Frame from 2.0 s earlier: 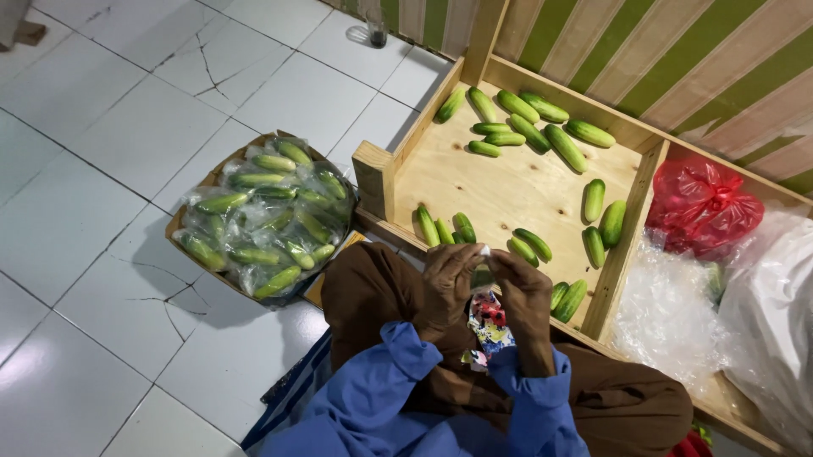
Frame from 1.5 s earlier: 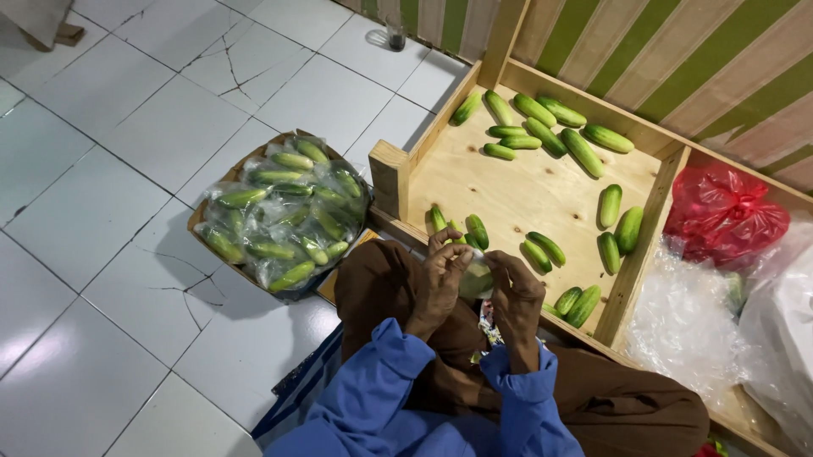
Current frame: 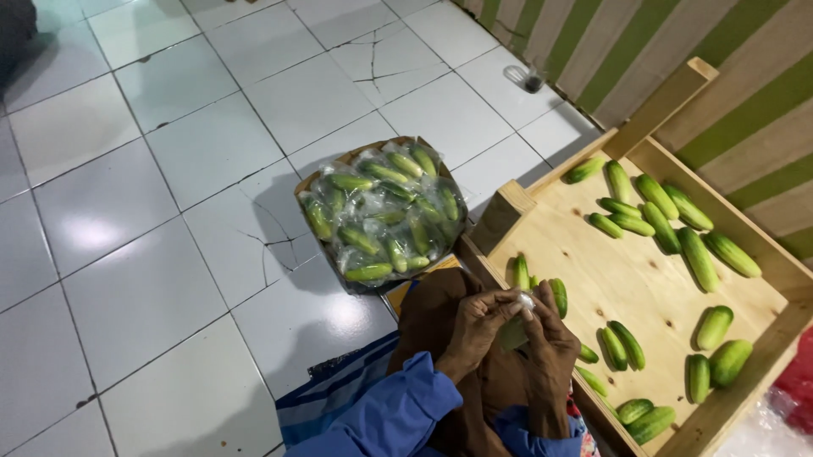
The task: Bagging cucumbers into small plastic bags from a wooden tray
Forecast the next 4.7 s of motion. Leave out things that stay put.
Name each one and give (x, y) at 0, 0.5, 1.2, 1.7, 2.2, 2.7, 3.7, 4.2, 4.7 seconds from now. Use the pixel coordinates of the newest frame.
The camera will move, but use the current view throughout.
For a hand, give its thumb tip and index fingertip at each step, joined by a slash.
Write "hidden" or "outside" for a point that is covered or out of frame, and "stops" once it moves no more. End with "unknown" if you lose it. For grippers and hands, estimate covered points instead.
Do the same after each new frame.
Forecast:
cucumber in small clear plastic bag: (514, 326) (495, 305) (433, 235) (425, 185) (412, 175) stops
left hand: (520, 304)/(523, 293) (497, 296)/(495, 287) (423, 219)/(427, 210) (401, 165)/(403, 156) (392, 158)/(395, 154) (375, 150)/(382, 148) (371, 161)/(378, 146) (372, 168)/(380, 149) (471, 276)/(486, 274)
right hand: (524, 313)/(528, 293) (502, 304)/(504, 286) (440, 233)/(467, 205) (436, 211)/(444, 193) (413, 203)/(427, 183) (402, 208)/(416, 192) (395, 221)/(413, 201) (405, 228)/(417, 208) (470, 314)/(466, 296)

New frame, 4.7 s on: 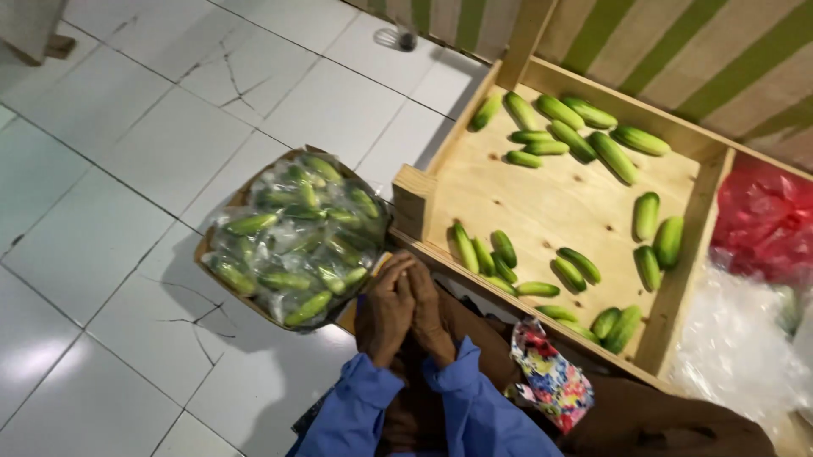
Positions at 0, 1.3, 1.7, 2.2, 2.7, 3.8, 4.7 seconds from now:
small green cucumber: (568, 274) (558, 267) (581, 265) (558, 284) (555, 276) (567, 349) (570, 345)
colorful floral cloth: (549, 377) (549, 377) (549, 377) (549, 377) (539, 366) (585, 364) (545, 348)
left hand: (401, 273)/(415, 264) (548, 295)/(552, 280) (564, 274)/(558, 268) (573, 285)/(551, 284) (569, 278)/(554, 265) (568, 323)/(572, 317) (568, 323)/(575, 322)
right hand: (423, 301)/(412, 287) (566, 284)/(563, 261) (579, 283)/(591, 266) (555, 307)/(573, 294) (514, 382)/(515, 355) (583, 337)/(598, 330) (556, 397)/(552, 386)

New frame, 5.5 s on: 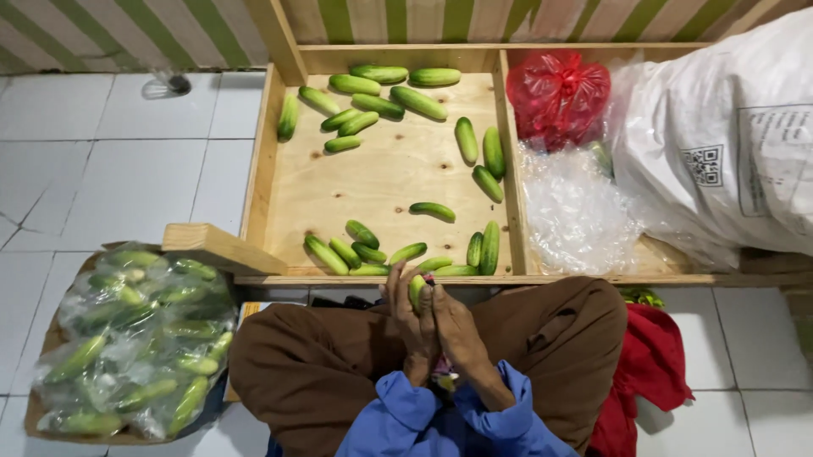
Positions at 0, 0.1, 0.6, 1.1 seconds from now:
small green cucumber: (417, 293) (420, 290) (394, 281) (477, 231)
colorful floral cloth: (438, 333) (444, 337) (426, 298) (467, 319)
left hand: (418, 285)/(426, 274) (418, 280)/(432, 279) (374, 263)/(402, 264) (488, 226)/(482, 226)
right hand: (436, 288)/(421, 305) (438, 289)/(424, 298) (429, 319)/(429, 296) (541, 243)/(547, 217)

